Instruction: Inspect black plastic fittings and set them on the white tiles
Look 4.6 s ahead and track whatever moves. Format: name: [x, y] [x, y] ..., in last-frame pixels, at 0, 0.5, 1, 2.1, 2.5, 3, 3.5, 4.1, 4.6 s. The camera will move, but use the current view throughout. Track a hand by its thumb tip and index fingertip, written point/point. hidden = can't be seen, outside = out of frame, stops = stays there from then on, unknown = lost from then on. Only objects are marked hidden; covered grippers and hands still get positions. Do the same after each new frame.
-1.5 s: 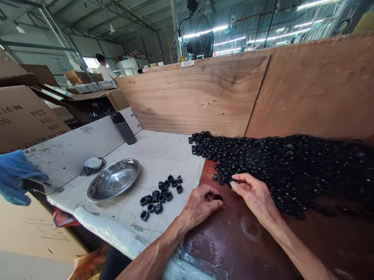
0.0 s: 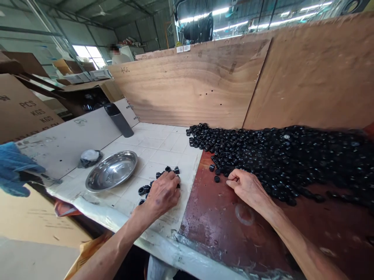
black plastic fitting: hidden [213, 169] [209, 175] [214, 180] [216, 183] [202, 194] [178, 188] hidden hidden
left hand: [177, 187]/[183, 185] [213, 174]/[218, 169] [212, 176]/[212, 171] [214, 178]/[217, 175] [213, 179]/[213, 180] [199, 195]/[204, 191] [218, 177]/[218, 171] [203, 138]/[192, 135] [208, 138]/[203, 136]
right hand: [227, 181]/[229, 184] [223, 186]/[219, 185] [218, 181]/[216, 176] [214, 183]/[213, 179] [213, 185]/[212, 182] [209, 197]/[207, 196] [228, 180]/[226, 179] [226, 186]/[220, 181] [225, 185]/[220, 181]

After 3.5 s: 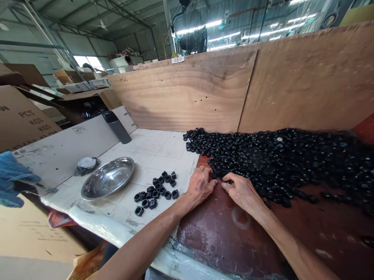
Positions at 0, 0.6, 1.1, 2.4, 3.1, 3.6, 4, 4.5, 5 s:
left hand: [214, 181]/[214, 175] [199, 143]/[189, 140] [205, 142]/[200, 141] [201, 149]/[197, 147] [205, 126]/[197, 130] [206, 135]/[203, 136] [206, 147]/[206, 148] [217, 152]/[211, 151] [212, 137]/[208, 137]
right hand: [224, 184]/[222, 183] [222, 190]/[216, 185] [221, 189]/[217, 185] [227, 182]/[226, 181] [227, 181]/[225, 183] [227, 180]/[225, 181] [227, 178]/[226, 178] stops

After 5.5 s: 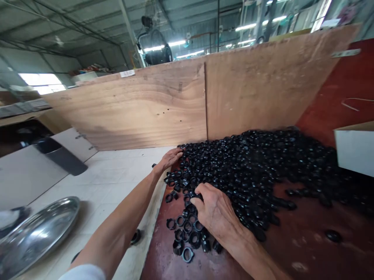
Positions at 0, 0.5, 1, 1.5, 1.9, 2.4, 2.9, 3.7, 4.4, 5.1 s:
black plastic fitting: hidden hidden hidden hidden hidden [182, 242] [185, 236] [170, 223] [170, 225] [169, 220]
heap of black plastic rings: [240, 170] [239, 172] [239, 177] [233, 180] stops
left hand: [183, 152]/[185, 151] [171, 171]/[174, 172] [178, 170]/[181, 172] [158, 226]/[161, 211] [150, 248]/[152, 243] [178, 251]/[176, 240] [185, 248]/[185, 249] [167, 235]/[168, 221] [168, 236]/[169, 222] [163, 233]/[166, 219]
right hand: [199, 196]/[197, 197] [185, 214]/[186, 215] [191, 216]/[191, 219] [190, 212]/[191, 212] [186, 252]/[188, 255] [195, 242]/[194, 246] [194, 233]/[184, 234] [172, 226]/[173, 221] [172, 219]/[178, 230] [170, 226]/[176, 232]

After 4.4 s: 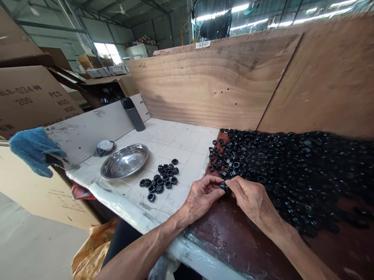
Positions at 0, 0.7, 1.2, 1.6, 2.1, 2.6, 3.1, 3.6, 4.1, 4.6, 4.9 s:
black plastic fitting: [224, 186] [222, 182] [222, 184] [222, 184] [222, 183] [199, 186] [177, 188] stops
black plastic fitting: hidden hidden hidden hidden hidden hidden hidden [218, 199] [219, 191] [221, 193] [222, 193]
left hand: [228, 191]/[224, 183] [224, 188]/[221, 181] [225, 188]/[221, 181] [225, 188]/[221, 181] [225, 189]/[222, 182] [187, 190]/[191, 186] [216, 202]/[215, 194] [219, 206]/[223, 197] [219, 198]/[219, 190] [219, 199]/[221, 189] [221, 202]/[221, 191]
right hand: [229, 182]/[229, 192] [225, 186]/[228, 193] [225, 187]/[225, 187] [226, 184]/[229, 192] [224, 187]/[224, 185] [246, 180]/[249, 187] [296, 255]/[293, 252] [238, 208]/[236, 202] [227, 197]/[225, 192] [226, 195]/[224, 191] [226, 196]/[225, 188]

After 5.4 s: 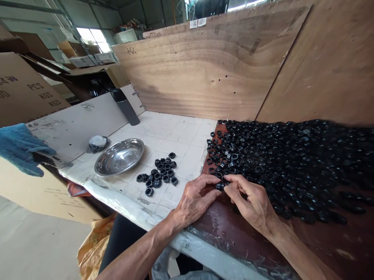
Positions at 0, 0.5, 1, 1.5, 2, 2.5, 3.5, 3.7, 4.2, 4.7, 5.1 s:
black plastic fitting: [221, 185] [220, 184] [220, 190] [220, 189] [221, 192] [219, 190] [177, 167] stops
black plastic fitting: hidden hidden hidden hidden hidden hidden [210, 183] [211, 182] [219, 182] [221, 182] [223, 183]
left hand: [219, 192]/[220, 182] [218, 190]/[219, 181] [220, 194]/[223, 186] [222, 194]/[222, 185] [218, 197]/[224, 190] [218, 197]/[221, 187] [212, 185]/[213, 178] [211, 186]/[217, 177] [218, 189]/[216, 179] [221, 190]/[219, 174] [222, 190]/[221, 179]
right hand: [227, 186]/[227, 194] [223, 191]/[224, 190] [225, 185]/[224, 195] [225, 186]/[225, 192] [223, 186]/[228, 202] [222, 191]/[222, 192] [233, 194]/[235, 192] [229, 190]/[231, 187] [232, 185]/[230, 181] [225, 187]/[223, 182] [227, 186]/[222, 181]

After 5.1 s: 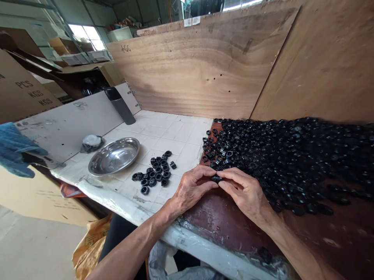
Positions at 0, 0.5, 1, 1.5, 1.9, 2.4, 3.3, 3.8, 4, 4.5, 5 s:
black plastic fitting: [216, 178] [217, 179] [215, 177] [216, 180] [216, 180] [219, 182] [168, 196] stops
black plastic fitting: hidden hidden hidden hidden hidden hidden [220, 183] [219, 182] [221, 180] [223, 177] [224, 176]
left hand: [217, 186]/[216, 176] [218, 187]/[217, 176] [218, 184]/[215, 174] [218, 186]/[217, 176] [220, 187]/[217, 177] [219, 187]/[216, 176] [221, 188]/[221, 185] [219, 188]/[220, 177] [222, 188]/[220, 176] [223, 184]/[221, 176] [225, 182]/[223, 175]
right hand: [221, 182]/[216, 178] [223, 181]/[220, 178] [222, 183]/[224, 194] [221, 182]/[221, 186] [223, 180]/[224, 188] [221, 181]/[221, 183] [237, 205]/[235, 205] [228, 181]/[224, 179] [228, 181]/[222, 177] [231, 177]/[233, 175] [227, 179]/[226, 174]

